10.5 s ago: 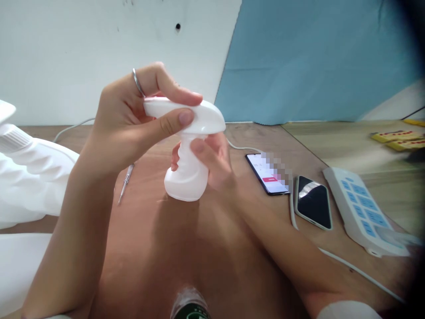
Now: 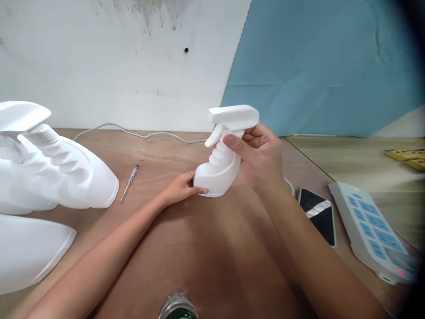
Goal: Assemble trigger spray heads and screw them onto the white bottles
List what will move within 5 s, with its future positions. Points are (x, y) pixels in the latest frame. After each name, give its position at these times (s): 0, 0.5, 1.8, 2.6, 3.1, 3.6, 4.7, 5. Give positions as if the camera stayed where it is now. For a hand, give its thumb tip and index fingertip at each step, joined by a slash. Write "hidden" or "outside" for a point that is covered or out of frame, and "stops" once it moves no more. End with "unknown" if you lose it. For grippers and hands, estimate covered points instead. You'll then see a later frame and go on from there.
white plastic bottle: (217, 171) (216, 161) (211, 128) (216, 125) stops
white trigger spray head: (232, 120) (236, 111) hidden (209, 169) (190, 161) (191, 162) (186, 159) (184, 161)
small clear-handled screwdriver: (129, 182) (129, 182) (129, 182) (129, 182) (129, 182) (129, 185) (196, 177) (222, 182)
thin translucent dip tube: hidden hidden hidden (237, 229) (250, 200) stops
left hand: (259, 190)/(255, 181) (256, 179)/(258, 163) (258, 149)/(250, 145) (256, 158)/(265, 167) (242, 158)/(242, 158) (245, 158)/(241, 161) (240, 157)/(236, 160) (243, 157)/(237, 159)
right hand: (277, 134)/(284, 128) (280, 124)/(276, 122) unknown

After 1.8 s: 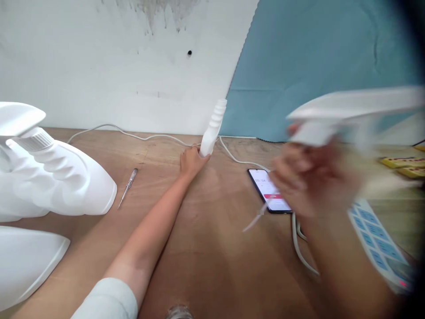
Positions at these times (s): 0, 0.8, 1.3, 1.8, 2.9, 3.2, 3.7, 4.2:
white trigger spray head: hidden (212, 177) (191, 167) (192, 168) (187, 164) (185, 167) (188, 169) (190, 177)
small clear-handled screwdriver: (128, 188) (128, 188) (128, 188) (125, 191) (201, 189) (226, 192) (209, 198) (218, 197)
thin translucent dip tube: hidden (242, 243) (255, 211) stops
small white ring gasket: hidden hidden hidden hidden hidden hidden (192, 177) (189, 187)
left hand: (259, 153)/(251, 149) (260, 164)/(268, 173) (244, 163)/(244, 163) (247, 163)/(243, 166) (242, 162)/(237, 165) (245, 162)/(239, 164) (246, 164)/(239, 170) (253, 176)/(244, 175)

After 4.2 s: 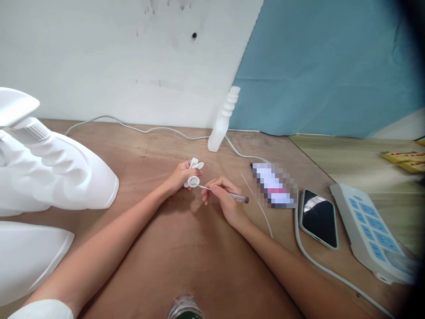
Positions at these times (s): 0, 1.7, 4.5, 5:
white plastic bottle: (80, 174) (80, 174) (196, 123) (208, 122)
white trigger spray head: (194, 172) (211, 186) stops
white trigger spray head: (18, 107) (18, 107) hidden (309, 80)
small clear-handled screwdriver: (224, 192) (147, 190) hidden (341, 119)
small white ring gasket: (193, 182) (222, 185) stops
left hand: (258, 170)/(247, 169) (260, 167)/(260, 164) (247, 147)/(240, 140) (251, 138)/(241, 138)
right hand: (262, 184)/(261, 190) (170, 192)/(176, 178) unknown

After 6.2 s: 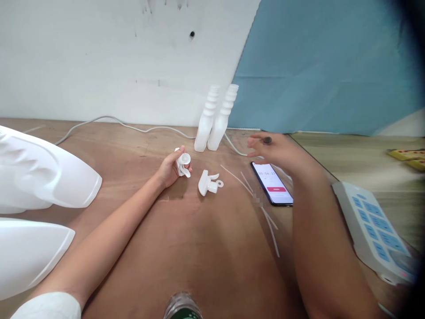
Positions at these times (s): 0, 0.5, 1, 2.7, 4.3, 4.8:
white plastic bottle: (58, 174) (58, 174) (58, 174) (58, 174) (58, 174) (123, 144)
white trigger spray head: (183, 163) (183, 164) (185, 165) (189, 168) (191, 175) (191, 175)
small clear-handled screwdriver: (266, 141) (216, 154) (204, 164) (221, 158) (56, 148) (147, 122)
left hand: (236, 146)/(235, 157) (238, 153)/(238, 159) (240, 153)/(239, 160) (246, 151)/(243, 160) (238, 151)/(239, 157) unknown
right hand: (294, 136)/(298, 136) (244, 150)/(251, 154) (244, 159)/(255, 166) (247, 150)/(245, 165) (87, 155)/(111, 146) (172, 127)/(193, 114)

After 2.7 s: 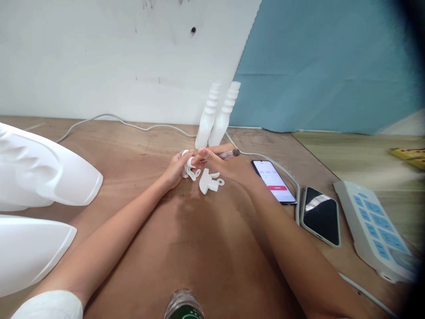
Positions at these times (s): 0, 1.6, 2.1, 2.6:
white plastic bottle: (58, 172) (58, 172) (124, 141) (197, 127)
small clear-handled screwdriver: (222, 156) (58, 145) (148, 119) hidden
left hand: (248, 149)/(244, 158) (239, 149)/(240, 155) unknown
right hand: (249, 148)/(246, 163) (89, 152)/(113, 144) (174, 124)/(194, 111) unknown

